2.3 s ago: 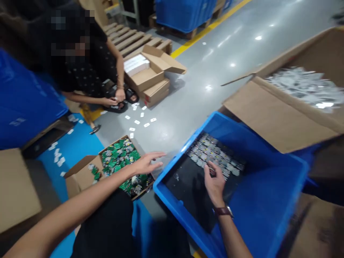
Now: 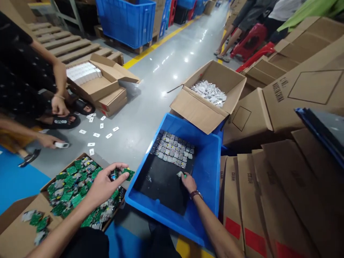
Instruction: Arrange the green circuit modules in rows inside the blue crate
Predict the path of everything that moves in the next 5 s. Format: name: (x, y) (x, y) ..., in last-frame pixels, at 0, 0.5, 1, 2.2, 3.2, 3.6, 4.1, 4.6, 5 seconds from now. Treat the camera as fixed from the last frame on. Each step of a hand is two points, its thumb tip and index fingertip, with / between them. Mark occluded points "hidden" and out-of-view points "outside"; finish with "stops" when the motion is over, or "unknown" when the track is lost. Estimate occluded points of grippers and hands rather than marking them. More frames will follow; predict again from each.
green circuit module: (180, 174) (188, 171) (190, 164) stops
green circuit module: (185, 176) hidden hidden (187, 174) (190, 168) stops
green circuit module: (128, 174) (140, 176) (134, 177) (136, 177) (145, 179) (159, 176) (158, 170) (159, 168) (152, 167)
green circuit module: (117, 174) (129, 176) (123, 178) (125, 178) (133, 179) (149, 177) (152, 172) stops
left hand: (128, 171)/(127, 167) (140, 173)/(138, 170) (135, 174)/(132, 172) (137, 175)/(133, 172) (146, 178)/(141, 175) (160, 173)/(156, 171) (159, 170)/(156, 167) (159, 172)/(155, 168) (141, 188)/(149, 186)
right hand: (181, 174)/(182, 173) (187, 172)/(190, 169) (188, 165)/(191, 162) (186, 176)/(186, 171) (185, 173)/(185, 167) (188, 168)/(188, 164) (160, 171)/(157, 170) (160, 169)/(157, 163) (151, 167)/(148, 163)

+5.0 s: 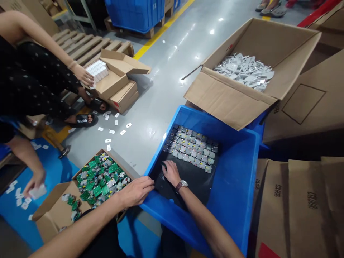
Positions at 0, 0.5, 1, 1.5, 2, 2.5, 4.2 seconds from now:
green circuit module: (164, 165) (162, 158) (162, 155) (162, 155) (162, 155) (162, 155) hidden
green circuit module: (165, 169) (167, 170) (170, 170) (169, 159) (168, 156) (167, 157) hidden
left hand: (148, 190)/(158, 188) (150, 189)/(157, 189) (149, 188)/(155, 187) (149, 187)/(155, 188) (149, 188)/(155, 187) (149, 187)/(156, 187) (123, 200)/(136, 189)
right hand: (164, 165)/(161, 160) (164, 160)/(163, 155) (169, 169)/(168, 165) (169, 163)/(168, 156) (167, 160)/(168, 153) (182, 163)/(181, 157) (145, 206)/(145, 181)

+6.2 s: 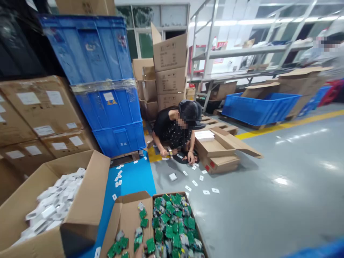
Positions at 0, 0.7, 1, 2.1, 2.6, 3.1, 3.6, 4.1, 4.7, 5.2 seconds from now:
green circuit module: hidden hidden hidden (231, 247) (221, 230) outside hidden hidden hidden outside
green circuit module: hidden hidden hidden (227, 253) (225, 248) outside outside outside outside outside

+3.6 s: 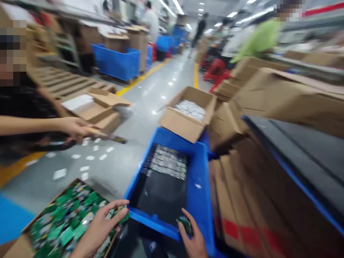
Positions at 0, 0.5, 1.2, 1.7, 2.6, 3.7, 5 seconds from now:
green circuit module: (184, 224) (249, 239) (251, 245) (166, 187) (158, 180) (155, 177) (155, 177)
green circuit module: (123, 214) (139, 218) (130, 216) (134, 208) (150, 197) (164, 184) (160, 179)
green circuit module: (110, 214) (131, 214) (120, 210) (125, 204) hidden (147, 192) (164, 182)
left hand: (129, 206)/(130, 203) (149, 214)/(146, 206) (137, 209)/(135, 204) (141, 198)/(139, 198) (156, 195)/(154, 195) (152, 196)/(151, 187) (125, 206)/(127, 201)
right hand: (181, 226)/(183, 213) (244, 231)/(248, 217) (244, 237)/(243, 226) (165, 186)/(164, 180) (158, 181)/(158, 177) (162, 184)/(163, 178) (162, 183)/(161, 176)

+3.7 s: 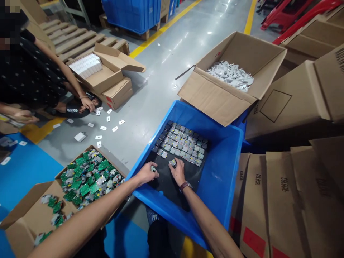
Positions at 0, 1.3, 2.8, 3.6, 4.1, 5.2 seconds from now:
green circuit module: (173, 163) (169, 157) stops
green circuit module: (154, 169) (173, 161) hidden hidden hidden (175, 158)
green circuit module: hidden hidden hidden (103, 196) (150, 172) (179, 163)
left hand: (158, 175)/(158, 166) (123, 187)/(128, 180) (84, 207)/(85, 197) (99, 202)/(94, 196) (81, 201)/(88, 205) (107, 176)/(102, 189)
right hand: (171, 163)/(173, 157) (171, 162)/(171, 155) (117, 195)/(115, 196) (108, 200)/(104, 199) (149, 173)/(154, 165) (181, 162)/(180, 163)

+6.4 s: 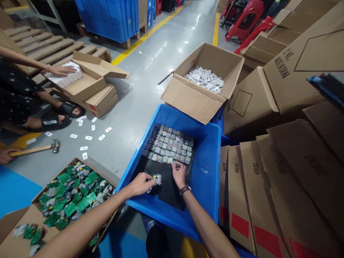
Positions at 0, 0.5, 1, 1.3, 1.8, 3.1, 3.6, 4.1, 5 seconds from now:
green circuit module: (157, 179) (165, 173) (173, 177) (183, 171) (181, 167) stops
green circuit module: (152, 183) (162, 175) (169, 179) (169, 179) (169, 179) (169, 180) (185, 170) (187, 168) hidden
green circuit module: (149, 190) (148, 177) (148, 179) (149, 179) (148, 179) (154, 176) (156, 175) (155, 174) (157, 170)
left hand: (154, 180)/(148, 186) (154, 176)/(154, 176) (154, 177)/(154, 179) (154, 177)/(154, 179) (154, 176)/(154, 179) (161, 178)/(157, 175) (160, 177)/(157, 177) (159, 176)/(156, 175) (148, 173)/(149, 165)
right hand: (171, 162)/(174, 162) (160, 175)/(162, 168) (170, 180)/(171, 175) (181, 173)/(182, 165) (181, 169)/(182, 163) (172, 178)/(171, 176) (184, 172)/(185, 171) (185, 167)/(186, 169) (156, 180)/(158, 168)

